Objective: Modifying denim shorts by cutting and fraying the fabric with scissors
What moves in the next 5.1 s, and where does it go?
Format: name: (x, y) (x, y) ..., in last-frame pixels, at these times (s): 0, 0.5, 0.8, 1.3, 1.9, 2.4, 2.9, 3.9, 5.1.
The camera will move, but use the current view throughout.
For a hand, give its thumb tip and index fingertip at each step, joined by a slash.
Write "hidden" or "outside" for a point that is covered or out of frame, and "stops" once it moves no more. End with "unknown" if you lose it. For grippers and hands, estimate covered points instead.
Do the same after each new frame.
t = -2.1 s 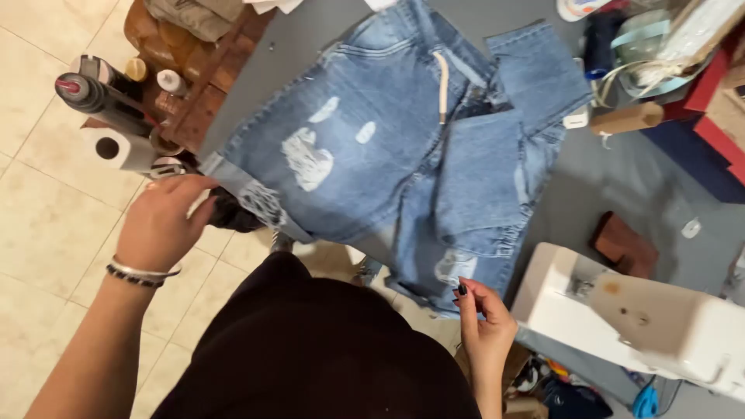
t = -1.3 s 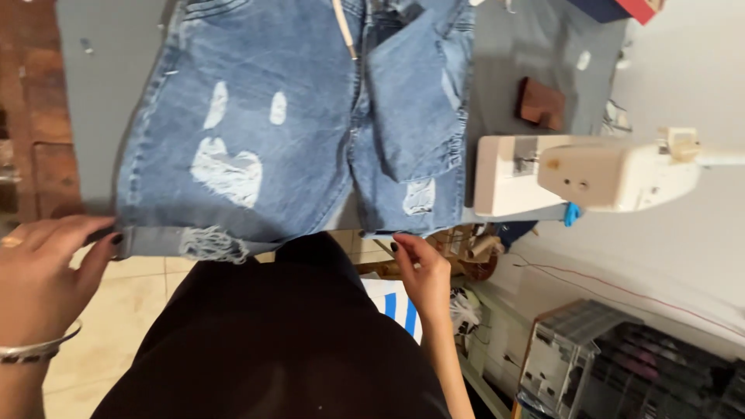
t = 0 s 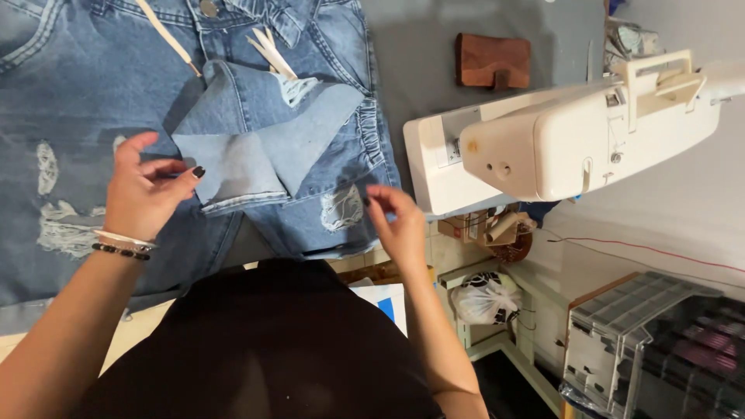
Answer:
cut-off denim leg piece with elastic cuff and frayed patch: (265, 134) (240, 139) (236, 142) (226, 133) (218, 137) (211, 147) (220, 148) (231, 179) (232, 179)
metal scissors: (272, 56) (272, 56) (272, 56) (294, 84) (294, 89) (250, 160) (346, 175) (352, 105) (337, 232)
left hand: (196, 175)/(158, 141) (146, 120)/(140, 107) (130, 143)/(114, 140) (98, 148)/(88, 127) (135, 188)/(123, 187) (140, 151)/(149, 149) (132, 140)/(105, 95) (196, 276)/(176, 267) (299, 255)/(306, 230)
right hand: (372, 202)/(370, 190) (324, 117)/(335, 107) (157, 221)/(140, 210) (329, 123)/(329, 94) (313, 131)/(322, 116) (251, 199)/(271, 175) (335, 201)/(344, 202) (337, 130)/(360, 136) (324, 273)/(329, 275)

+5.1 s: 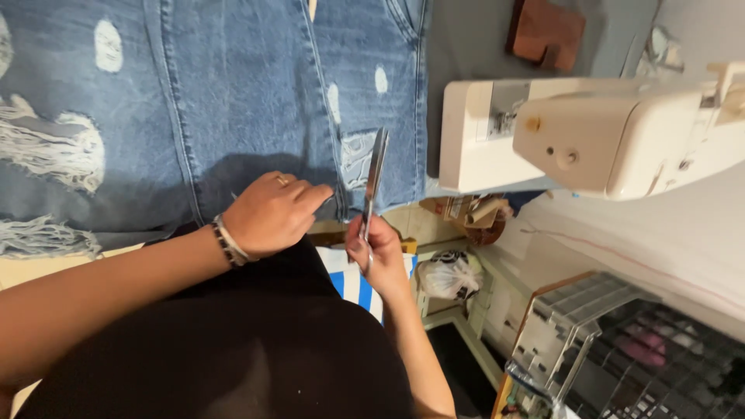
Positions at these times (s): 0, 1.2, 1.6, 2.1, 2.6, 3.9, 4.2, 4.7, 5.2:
cut-off denim leg piece with elastic cuff and frayed patch: (247, 111) (225, 88) (227, 90) (232, 94) (231, 99) (248, 101) (238, 86) (245, 113) (227, 128)
metal scissors: (371, 196) (338, 124) (338, 118) (336, 100) (332, 71) (332, 33) (328, 47) (345, 101) (350, 109)
left hand: (315, 213)/(329, 187) (277, 226)/(302, 218) (282, 225)/(304, 221) (292, 229)/(302, 227) (292, 233)/(298, 233) (294, 223)/(294, 229) (297, 193)/(288, 186) outside outside
right hand: (346, 238)/(346, 240) (351, 135)/(335, 178) (346, 133)/(342, 176) (343, 112)/(339, 157) (333, 85)/(336, 131) (327, 55)/(345, 101) (322, 72)/(343, 116) (342, 143)/(358, 170) (343, 154)/(359, 181)

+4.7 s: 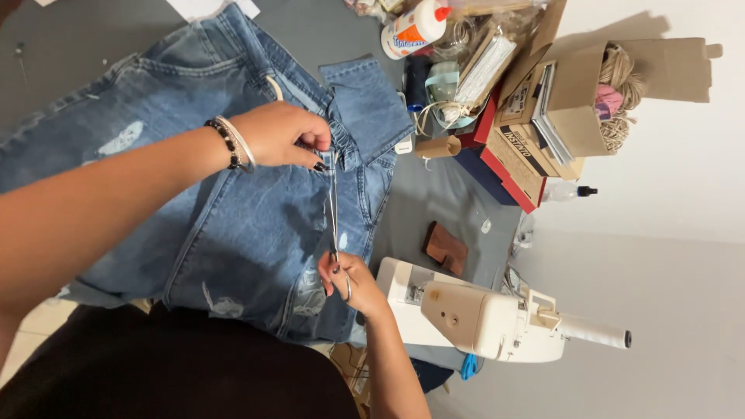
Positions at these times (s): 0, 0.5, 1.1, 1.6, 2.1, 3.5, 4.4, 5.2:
cut-off denim leg piece with elastic cuff and frayed patch: (258, 227) (258, 230) (250, 238) (248, 240) (256, 242) (265, 226) (272, 253) (263, 236)
metal scissors: (334, 239) (335, 244) (325, 265) (323, 279) (347, 278) (319, 194) (291, 356) (223, 361)
left hand: (319, 170)/(320, 150) (315, 168)/(314, 159) (303, 199)/(303, 188) (301, 212)/(299, 203) (303, 218)/(314, 197) (201, 313)/(213, 272) (179, 315)/(198, 293) (171, 294)/(186, 292)
right hand: (327, 261)/(325, 285) (323, 269)/(322, 294) (316, 294)/(317, 310) (321, 311)/(324, 333) (323, 294)/(325, 301) (306, 211)/(316, 209) (278, 379)/(267, 388) (220, 388)/(216, 410)

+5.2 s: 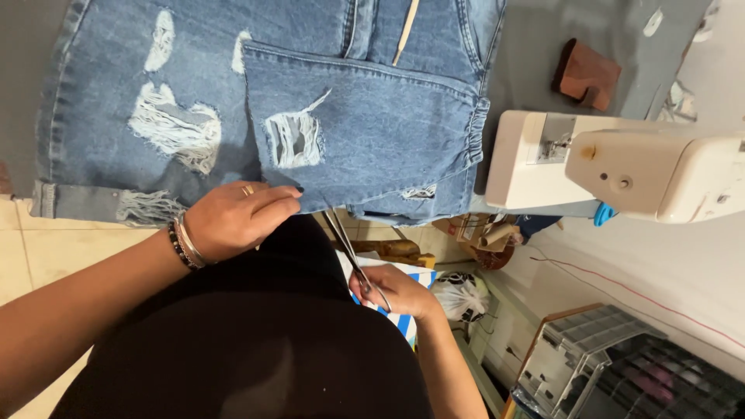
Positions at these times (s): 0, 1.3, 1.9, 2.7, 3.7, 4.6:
cut-off denim leg piece with elastic cuff and frayed patch: (361, 130) (333, 118) (330, 123) (328, 125) (323, 123) (332, 114)
metal scissors: (353, 258) (343, 230) (341, 221) (346, 200) (343, 177) (344, 160)
left hand: (285, 213)/(298, 206) (269, 212)/(285, 208) (264, 217)/(284, 212) (264, 222)/(283, 215) stops
right hand: (358, 285)/(359, 297) (332, 253)/(332, 273) (329, 242)/(334, 270) (334, 225)/(338, 252) (332, 194)/(341, 235) (341, 176)/(349, 218)

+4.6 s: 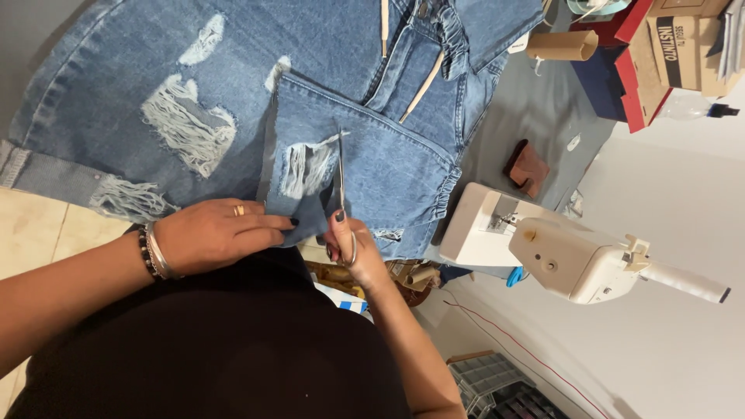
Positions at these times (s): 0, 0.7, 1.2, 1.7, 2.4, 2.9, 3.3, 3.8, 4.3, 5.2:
cut-off denim leg piece with elastic cuff and frayed patch: (361, 163) (364, 166) (365, 172) (367, 176) (360, 189) (378, 189) (376, 187) (381, 189) stops
metal scissors: (342, 196) (343, 186) (347, 179) (351, 172) (366, 222) (349, 183) (395, 190) (392, 189) (388, 191) (386, 205)
left hand: (260, 247)/(279, 237) (261, 254)/(280, 243) (258, 256)/(275, 246) (252, 259)/(271, 251) (290, 263)/(297, 261) (322, 277)/(332, 265) (280, 114)/(289, 77) (189, 58)/(181, 33) outside (350, 146)/(344, 141)
right hand: (338, 210)/(333, 250) (334, 200)/(330, 238) (338, 191)/(332, 228) (343, 181)/(337, 222) (359, 237)/(347, 271) (330, 219)/(330, 218) (366, 213)/(368, 222) (366, 219)/(374, 235) (361, 220)/(371, 236) (362, 243)/(367, 250)

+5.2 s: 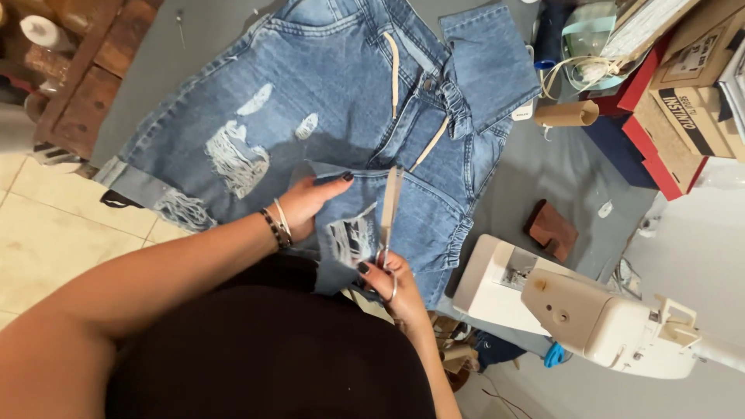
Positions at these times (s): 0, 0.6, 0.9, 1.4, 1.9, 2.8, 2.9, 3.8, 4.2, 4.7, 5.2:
cut-off denim leg piece with elastic cuff and frayed patch: (384, 221) (369, 215) (376, 215) (378, 217) (381, 217) (378, 215) stops
metal scissors: (385, 233) (418, 259) (340, 233) (355, 233) (357, 236) (386, 263) (399, 279) (392, 319) (408, 325) (390, 317) (391, 296)
left hand: (357, 182)/(355, 181) (321, 166)/(313, 152) (341, 131)/(342, 102) (354, 90)/(356, 89) (365, 76)/(386, 76) (354, 239)/(340, 238) (351, 245)/(349, 240) (334, 248)/(339, 242) (339, 252)/(338, 247) (342, 257)/(346, 242) (336, 257)/(343, 240)
right hand: (361, 265)/(367, 274) (391, 272)/(401, 275) (337, 258)/(356, 244) (356, 259)/(361, 255) (355, 259)/(359, 256) (363, 280)/(369, 283) (382, 301)/(376, 303) (391, 344)/(384, 355) (408, 350)/(397, 354) (392, 330)/(381, 343) (383, 310)/(374, 325)

